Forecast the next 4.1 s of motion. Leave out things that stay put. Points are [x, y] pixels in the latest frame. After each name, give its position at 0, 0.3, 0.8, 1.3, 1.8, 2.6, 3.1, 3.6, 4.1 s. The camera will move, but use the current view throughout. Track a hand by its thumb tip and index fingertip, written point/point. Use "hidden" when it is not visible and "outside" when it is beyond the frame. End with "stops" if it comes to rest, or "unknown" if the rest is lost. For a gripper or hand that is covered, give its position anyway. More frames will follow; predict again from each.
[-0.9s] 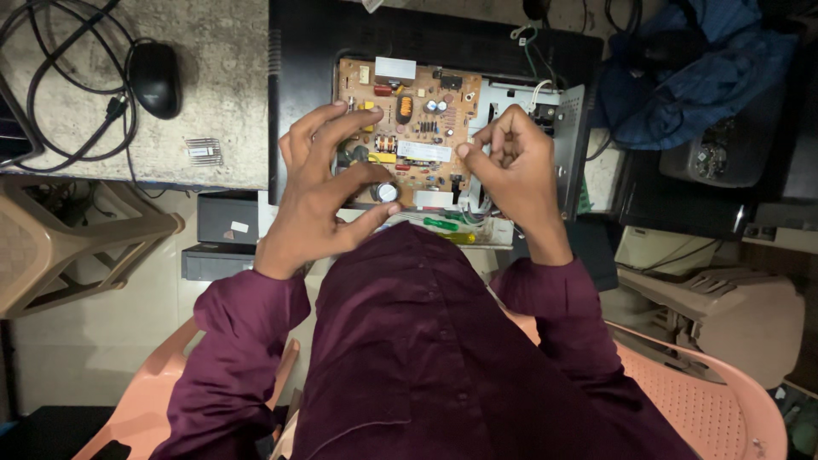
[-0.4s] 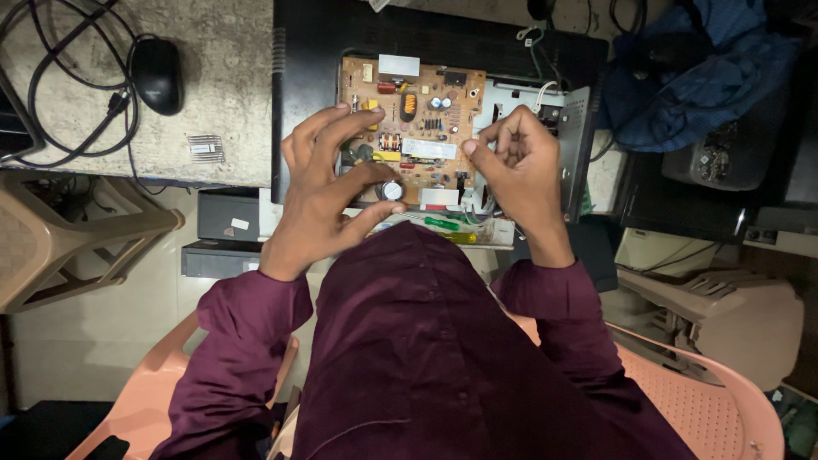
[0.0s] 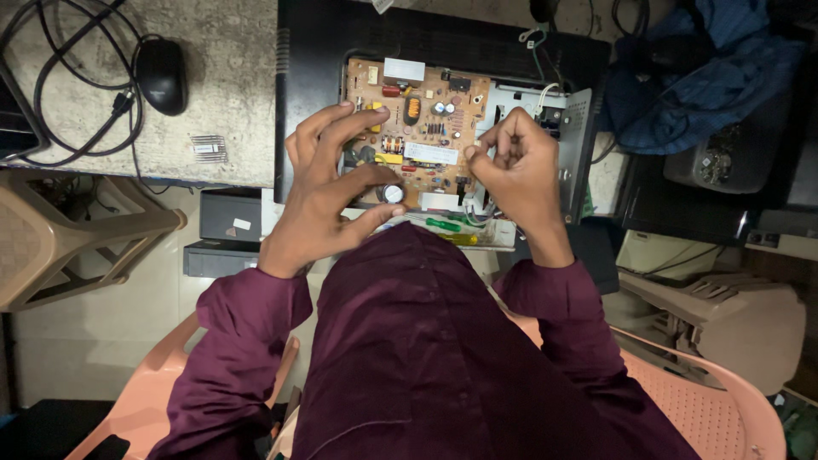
yellow-green ground wire with ring terminal: hidden [357, 150] [352, 150] [365, 155] [368, 159] [373, 165] stops
left hand: [406, 219]/[394, 190] [349, 187]/[341, 136] [314, 148]/[318, 141] [328, 154]/[343, 141] [378, 203]/[377, 165] [339, 184]/[321, 154] [339, 188]/[328, 157] [340, 200]/[334, 153] [345, 206]/[338, 144]
right hand: [471, 148]/[504, 154] [473, 148]/[506, 153] [473, 143]/[506, 149] [471, 142]/[505, 149] [472, 143]/[504, 151] [470, 146]/[503, 155] [471, 145]/[504, 153] [470, 150]/[501, 151] [357, 204]/[364, 165]

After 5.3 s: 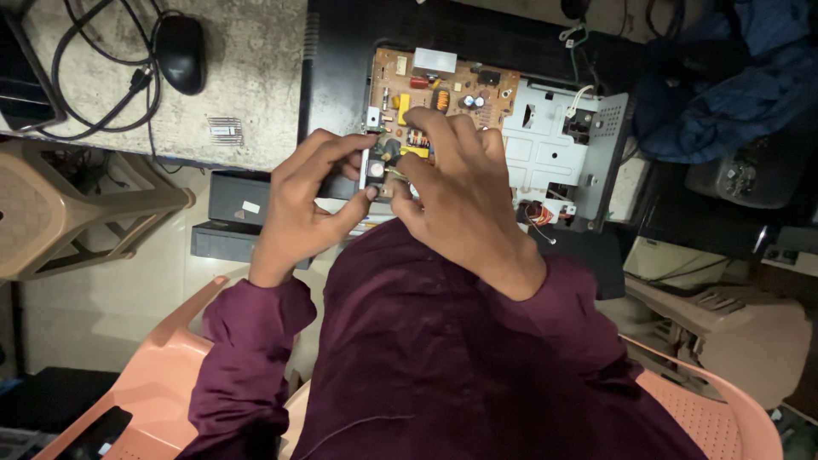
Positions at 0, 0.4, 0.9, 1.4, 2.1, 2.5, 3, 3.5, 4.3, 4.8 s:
left hand: [371, 193]/[370, 139] [379, 182]/[371, 138] [377, 183]/[369, 140] [378, 186]/[369, 143] [377, 188]/[372, 141] [371, 183]/[365, 139] [374, 182]/[367, 140] [377, 182]/[351, 140] [376, 188]/[354, 146] [376, 185]/[355, 148]
right hand: [398, 187]/[409, 172] [393, 174]/[405, 158] [387, 127]/[395, 115] [404, 152]/[410, 139] [399, 125]/[407, 115] [403, 121]/[408, 111] [408, 138]/[411, 118] [378, 146]/[386, 121] [395, 200]/[408, 192] [392, 218]/[399, 181]

